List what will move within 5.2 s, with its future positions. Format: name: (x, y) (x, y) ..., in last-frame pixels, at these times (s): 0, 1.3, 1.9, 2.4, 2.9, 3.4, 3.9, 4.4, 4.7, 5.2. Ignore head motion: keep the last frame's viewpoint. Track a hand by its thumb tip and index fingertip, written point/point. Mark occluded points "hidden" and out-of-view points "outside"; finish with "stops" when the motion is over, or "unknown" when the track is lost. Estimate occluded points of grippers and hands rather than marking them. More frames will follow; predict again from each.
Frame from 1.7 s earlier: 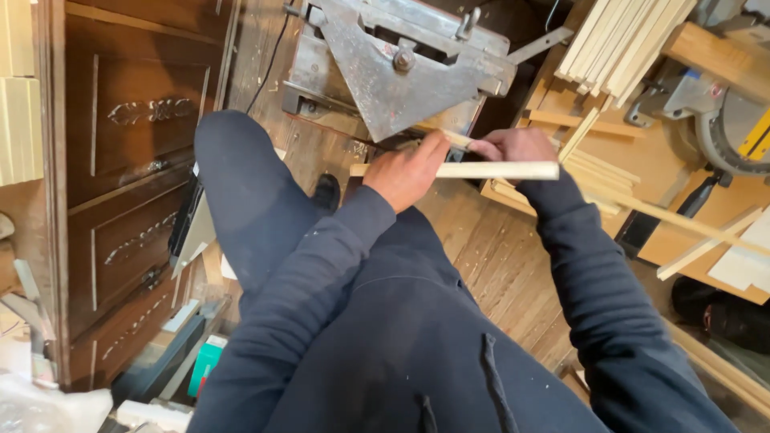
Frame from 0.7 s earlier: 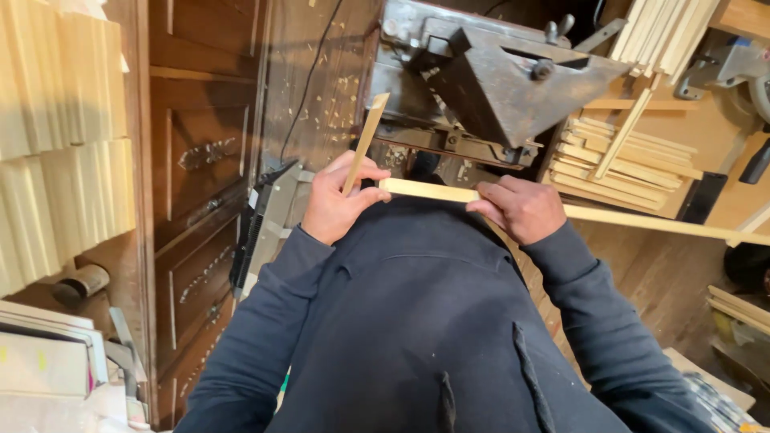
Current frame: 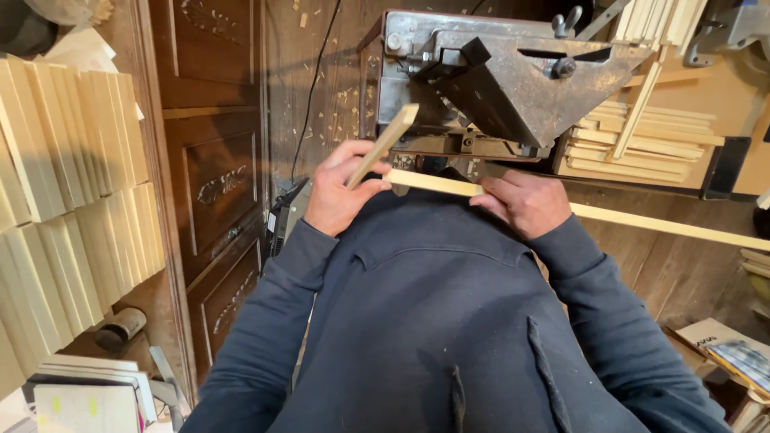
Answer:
short mitered wooden strip: (381, 146) (382, 143) (276, 65) (285, 55) (265, 56) (355, 116) (401, 113) (394, 108) (379, 112) (370, 111)
long thin wooden strip: (584, 210) (599, 220) (589, 130) (579, 127) (560, 127) (560, 124) (566, 124) (568, 121) (560, 124) (523, 130)
left hand: (388, 183)/(382, 165) (380, 180)/(378, 169) (313, 116)/(305, 108) (314, 119)/(308, 111) (269, 111)/(279, 103) (353, 123)/(357, 106) (400, 119)/(405, 109) (369, 112)/(379, 107) (345, 114)/(356, 110) (320, 125)/(313, 101)
right hand: (472, 202)/(485, 184) (473, 204)/(483, 191) (544, 136)/(549, 123) (534, 135)/(537, 130) (545, 133)/(535, 105) (537, 123)/(533, 102) (537, 124)/(535, 102) (537, 130)/(538, 114) (476, 171)/(461, 141) (448, 139)/(429, 108)

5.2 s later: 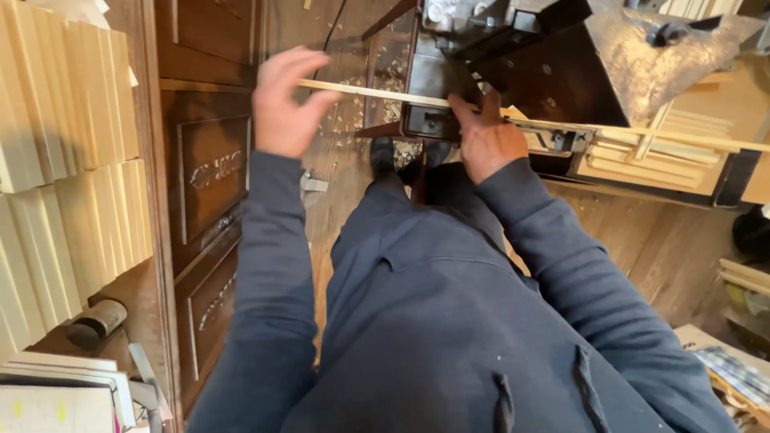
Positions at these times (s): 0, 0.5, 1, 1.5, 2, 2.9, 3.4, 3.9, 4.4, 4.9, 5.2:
short mitered wooden strip: (391, 95) (370, 93) (366, 96) (366, 98) (372, 98) (396, 95) (405, 91) (407, 87) (409, 92) (407, 88) (395, 83)
long thin wooden strip: (553, 124) (517, 129) (515, 134) (517, 134) (520, 132) (532, 114) (532, 105) (575, 107) (579, 109) (575, 105) (564, 99)
small wooden block: hidden hidden hidden hidden hidden hidden hidden hidden hidden (432, 137) (450, 62)
left hand: (338, 105)/(333, 78) (278, 91)/(266, 71) (289, 89)/(281, 80) (291, 91)/(284, 78) (291, 89)/(284, 77) (419, 158)/(426, 148) (459, 163)/(469, 144) (468, 142)/(484, 139) (466, 142)/(484, 142) (419, 135)/(422, 129) (435, 63)/(438, 61)
right hand: (472, 130)/(454, 96) (460, 125)/(443, 102) (457, 131)/(437, 104) (453, 132)/(434, 106) (450, 134)/(441, 109) (464, 124)/(458, 101) (462, 131)/(467, 91) (465, 130)/(469, 88) (465, 138)/(471, 93) stops

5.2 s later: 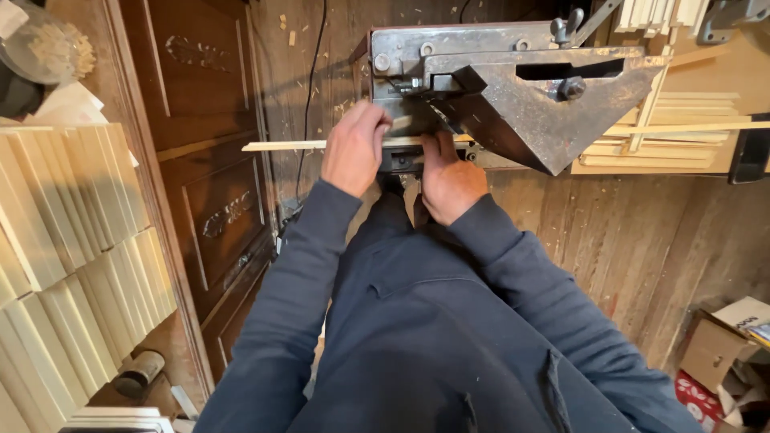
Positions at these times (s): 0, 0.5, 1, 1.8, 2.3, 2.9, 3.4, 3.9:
short mitered wooden strip: (351, 144) (351, 136) (349, 136) (347, 139) (345, 138) (338, 153) (324, 167) (331, 163)
long thin wooden strip: (517, 136) (511, 127) (505, 126) (505, 129) (501, 129) (460, 157) (450, 189) (459, 187)
small wooden block: (396, 124) (402, 127) (404, 132) (410, 134) hidden hidden hidden hidden
left hand: (382, 126)/(384, 125) (388, 122)/(392, 121) (395, 131)/(393, 130) (390, 139)/(400, 131) (392, 133)/(387, 119) (246, 179)/(238, 171) (256, 168)/(248, 155) (264, 161)/(258, 150)
right hand: (430, 182)/(429, 141) (430, 173)/(425, 134) (439, 174)/(424, 132) (436, 202)/(419, 172) (404, 168)/(403, 119) (401, 166)/(395, 150) (388, 178)/(387, 171) (392, 176)/(392, 170)

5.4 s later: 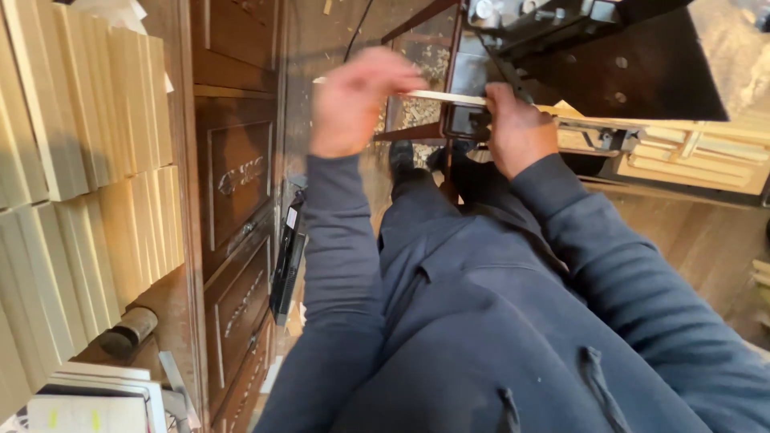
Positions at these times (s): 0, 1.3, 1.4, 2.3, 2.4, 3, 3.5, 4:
short mitered wooden strip: (431, 95) (434, 89) (435, 90) (455, 93) (456, 93) (459, 93) (460, 96) (458, 99)
long thin wooden strip: (565, 115) (600, 112) (603, 113) (621, 114) (622, 112) (624, 112) (627, 113) (634, 111)
small wooden block: hidden (496, 94) (497, 94) (521, 100) (520, 98) hidden hidden hidden
left hand: (380, 84)/(394, 77) (481, 96)/(480, 88) (481, 96)/(480, 88) (502, 98)/(504, 91) (501, 98)/(502, 90) (506, 97)/(507, 86) (507, 100)/(501, 89) (504, 102)/(499, 90)
right hand: (494, 112)/(490, 92) (641, 138)/(631, 137) (643, 130)/(632, 126) (650, 118)/(641, 111) (641, 123)/(639, 116) (648, 112)/(645, 128) (662, 109)/(638, 123) (661, 126)/(640, 136)

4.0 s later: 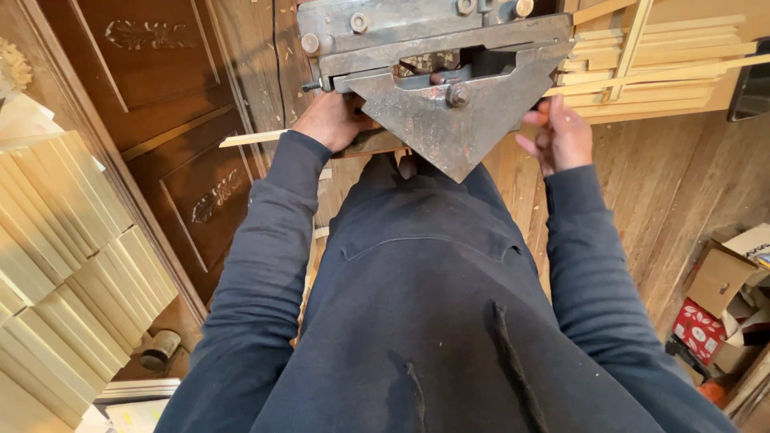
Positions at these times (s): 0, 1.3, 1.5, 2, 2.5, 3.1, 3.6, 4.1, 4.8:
short mitered wooden strip: (328, 131) (317, 130) (316, 130) (320, 129) (320, 130) (323, 130) (320, 125) (312, 115) (300, 125)
long thin wooden strip: (511, 100) (498, 100) (499, 102) (499, 101) (497, 103) (501, 102) (508, 94) (500, 88) (495, 94)
left hand: (375, 122)/(372, 105) (374, 132)/(379, 115) (373, 133)/(380, 115) (330, 134)/(251, 83) (262, 122)/(242, 145) (356, 146)/(278, 64) (210, 181)/(177, 195) unknown
right hand: (561, 96)/(544, 108) (396, 153)/(401, 115) (397, 158)/(399, 109) (399, 160)/(401, 104) (405, 142)/(399, 101) (402, 149)/(398, 103) (400, 118)/(398, 92) (393, 121)/(387, 95) (382, 148)/(384, 92)

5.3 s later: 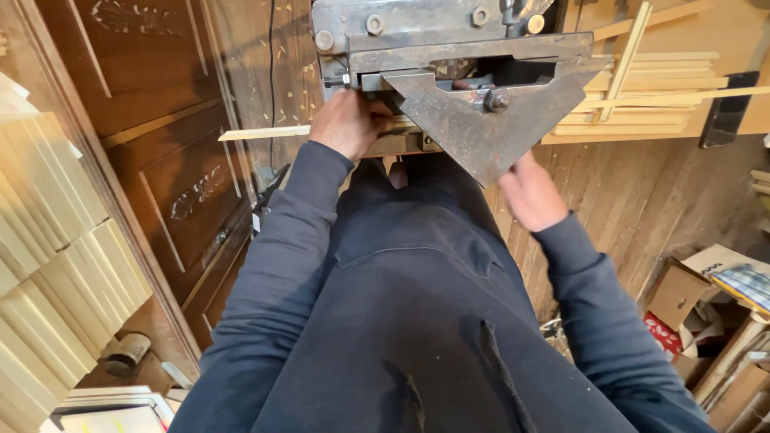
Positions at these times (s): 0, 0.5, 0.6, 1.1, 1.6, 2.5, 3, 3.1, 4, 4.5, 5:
long thin wooden strip: (511, 113) (524, 109) (523, 109) (526, 109) (528, 108) (523, 110) (522, 110) (521, 109) (522, 109) (510, 106) (516, 104)
left hand: (390, 120)/(387, 114) (385, 120)/(375, 101) (388, 122)/(377, 96) (386, 121)/(374, 103) (389, 124)/(374, 94) (389, 123)/(376, 96) (387, 125)/(374, 94) (388, 126)/(371, 92) (382, 122)/(371, 108) (387, 121)/(381, 106) (375, 122)/(370, 104)
right hand: (490, 176)/(488, 152) (516, 107)/(515, 95) (499, 103)/(501, 90) (492, 115)/(495, 98) (491, 91)/(496, 90) (507, 112)/(504, 96) (479, 117)/(483, 104) (477, 118)/(480, 104) (472, 121)/(477, 100) (463, 126)/(467, 103) (466, 131)/(472, 111)

